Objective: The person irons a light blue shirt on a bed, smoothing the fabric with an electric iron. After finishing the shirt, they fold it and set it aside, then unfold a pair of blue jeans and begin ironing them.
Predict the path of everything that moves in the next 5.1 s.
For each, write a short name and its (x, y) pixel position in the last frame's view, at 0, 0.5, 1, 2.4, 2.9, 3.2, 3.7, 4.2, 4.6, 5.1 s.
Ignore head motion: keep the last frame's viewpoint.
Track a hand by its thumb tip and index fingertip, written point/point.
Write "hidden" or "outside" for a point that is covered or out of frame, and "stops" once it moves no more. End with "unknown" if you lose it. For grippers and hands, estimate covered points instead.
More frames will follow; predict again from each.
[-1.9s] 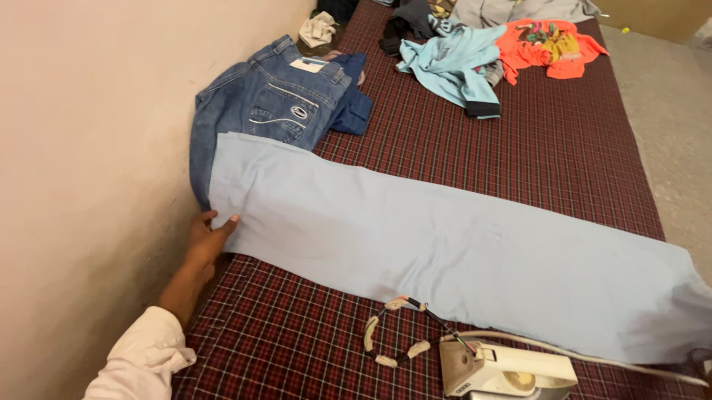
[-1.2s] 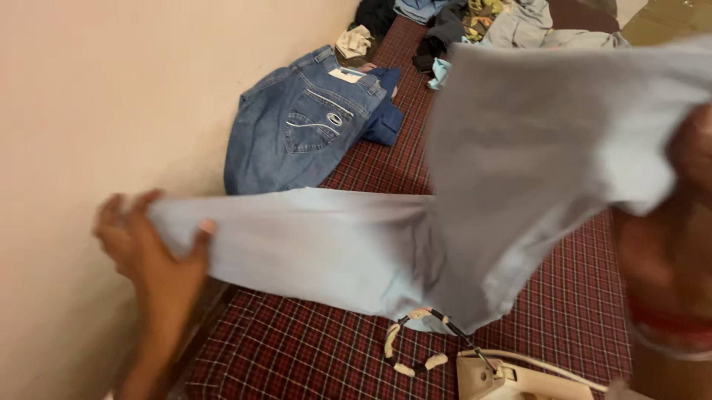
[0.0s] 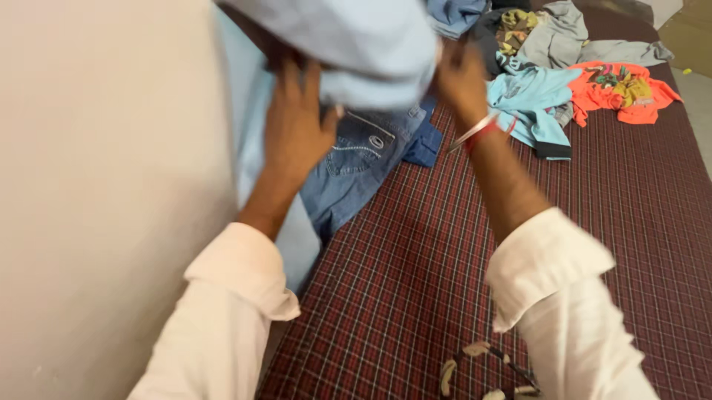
light blue garment: (323, 50) (313, 139) (343, 95) (325, 179) (332, 176) (325, 161) (322, 155) (345, 174) (338, 172) (266, 175)
blue denim jeans: (356, 156) (356, 156) (362, 145) (551, 175) (510, 247) (506, 249) (510, 253) (509, 250) (508, 248) (503, 248)
left hand: (340, 114)/(310, 55) (371, 154)/(372, 99) (333, 99)/(332, 66) (312, 120)/(309, 92) (330, 219)/(303, 170) (290, 131)/(302, 103) (321, 208)/(287, 162) (315, 241)/(318, 208) (300, 225)/(315, 215) (151, 127)/(157, 120)
right hand: (438, 48)/(447, 56) (387, 122)/(390, 109) (385, 147)/(397, 161) (663, 103)/(664, 91) (574, 263)/(596, 255) (580, 314)/(605, 300) (587, 324)/(625, 306) (582, 314)/(615, 305) (582, 315)/(611, 310) (580, 317)/(603, 308)

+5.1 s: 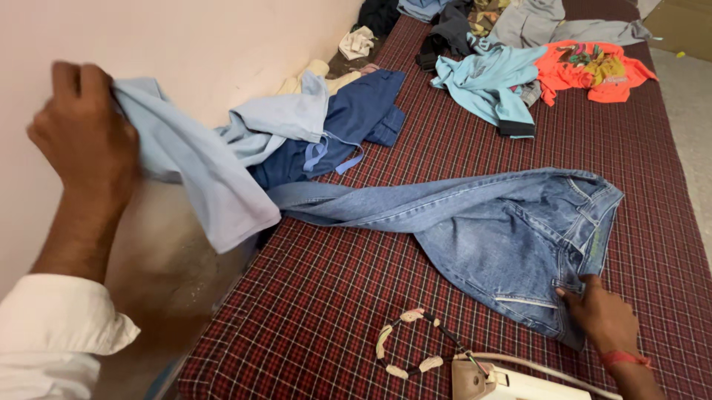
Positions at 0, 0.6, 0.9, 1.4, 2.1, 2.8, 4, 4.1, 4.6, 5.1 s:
light blue garment: (217, 156) (289, 123) stops
blue denim jeans: (478, 222) (462, 232) (458, 230) (450, 242) (450, 261) (450, 251) (453, 287) (454, 288) (451, 282) (442, 254)
left hand: (109, 115)/(113, 107) (313, 249)/(312, 197) (308, 210)/(319, 194) (311, 146)/(303, 148) (322, 240)/(313, 198) (277, 140)/(267, 135) (269, 220)/(252, 198) (272, 215)/(253, 191) (323, 151)/(298, 136) (289, 126)/(274, 112)
right hand: (558, 289)/(584, 279) (568, 275)/(589, 292) (551, 277)/(573, 280) (675, 307)/(683, 292) (692, 388)/(696, 389) (683, 380)/(709, 384) outside outside (706, 309)/outside outside

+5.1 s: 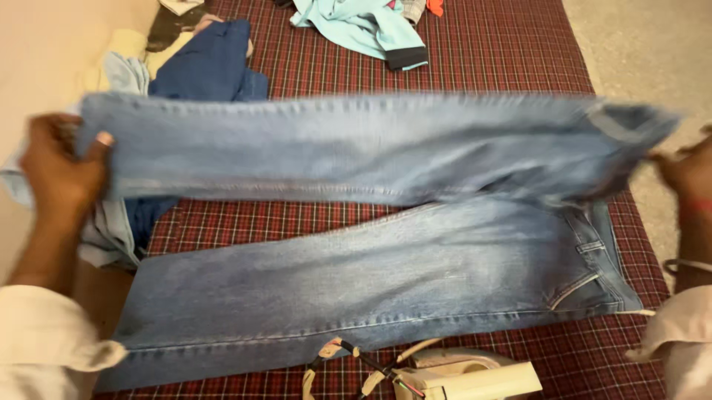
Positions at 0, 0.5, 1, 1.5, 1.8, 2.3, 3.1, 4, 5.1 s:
blue denim jeans: (373, 228) (368, 224) (398, 233) (382, 230) (384, 232) (395, 237) (375, 227) (373, 236) (386, 181)
left hand: (106, 141)/(69, 129) (207, 220)/(162, 191) (256, 291)/(248, 238) (185, 173)/(144, 167) (170, 160)/(132, 149) (190, 187)/(152, 166) (174, 137)/(149, 138) (209, 245)/(205, 227) (468, 210)/(488, 197)
right hand: (634, 159)/(686, 152) (603, 239)/(617, 253) (672, 274)/(681, 284) (598, 198)/(632, 217) (614, 197)/(634, 215) (645, 211)/(688, 211) (607, 171)/(634, 178) (615, 247)/(657, 240) (522, 218)/(530, 205)

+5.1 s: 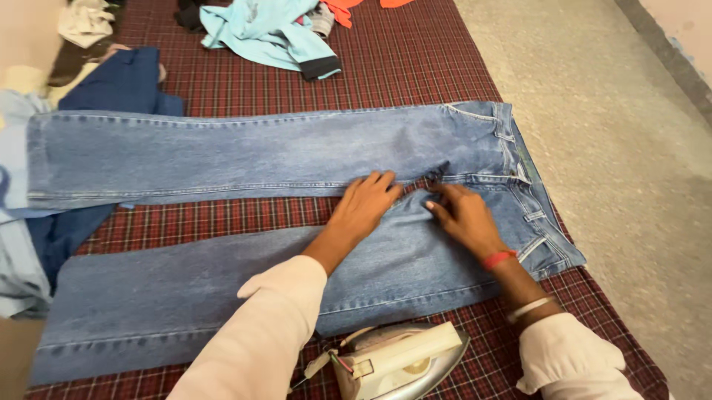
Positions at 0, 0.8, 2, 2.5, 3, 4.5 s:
blue denim jeans: (311, 189) (312, 182) (332, 196) (338, 195) (315, 203) (321, 223)
left hand: (382, 204)/(397, 189) (370, 173)/(380, 163) (443, 176)/(430, 186) (439, 188)/(423, 185) (418, 215)/(410, 200) (36, 217)/(6, 210)
right hand: (428, 204)/(435, 191) (517, 184)/(529, 184) (504, 182)/(536, 181) (523, 188)/(546, 199) (549, 190)/(569, 188) (403, 203)/(403, 195)

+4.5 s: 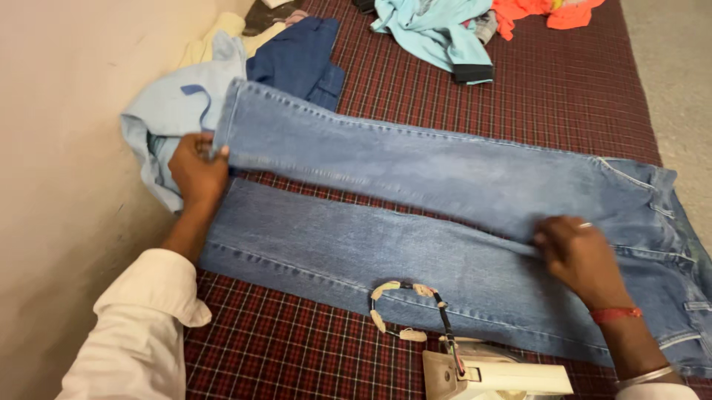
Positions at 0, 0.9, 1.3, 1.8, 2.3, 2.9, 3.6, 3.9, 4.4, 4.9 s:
cream electric iron: (495, 376) (495, 376) (495, 376) (495, 376) (493, 369) (638, 373) (591, 190) (581, 190) (587, 197) (583, 187)
left hand: (223, 147)/(207, 135) (309, 163)/(301, 132) (309, 161)/(300, 132) (394, 203)/(391, 171) (400, 205)/(398, 174) stops
right hand: (541, 235)/(542, 227) (577, 213)/(591, 192) (586, 211)/(596, 195) outside/(550, 398) (577, 382)/(525, 350) (704, 366)/(653, 345) (577, 176)/(596, 177) (574, 170)/(592, 170) (582, 178)/(607, 181) (582, 158)/(606, 160)

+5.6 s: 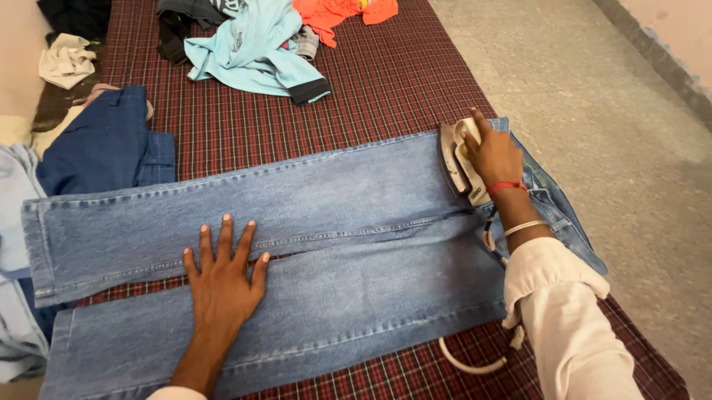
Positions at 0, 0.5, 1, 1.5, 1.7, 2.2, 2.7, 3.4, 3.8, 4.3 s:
cream electric iron: (467, 161) (466, 159) (456, 160) (448, 162) (450, 163) (444, 161) (437, 167) (428, 167) (423, 167) (417, 170)
left hand: (267, 258)/(251, 223) (266, 260)/(250, 226) (265, 257)/(249, 223) (268, 259)/(251, 226) (289, 252)/(272, 221) (327, 241)/(324, 209) (327, 240)/(321, 208) stops
right hand: (464, 136)/(477, 108) (464, 138)/(466, 112) (459, 139)/(460, 111) (447, 146)/(449, 118) (442, 144)/(445, 114) (434, 136)/(438, 116) (435, 154)/(431, 127) (426, 149)/(426, 123) (419, 150)/(418, 124) (412, 153)/(414, 124)

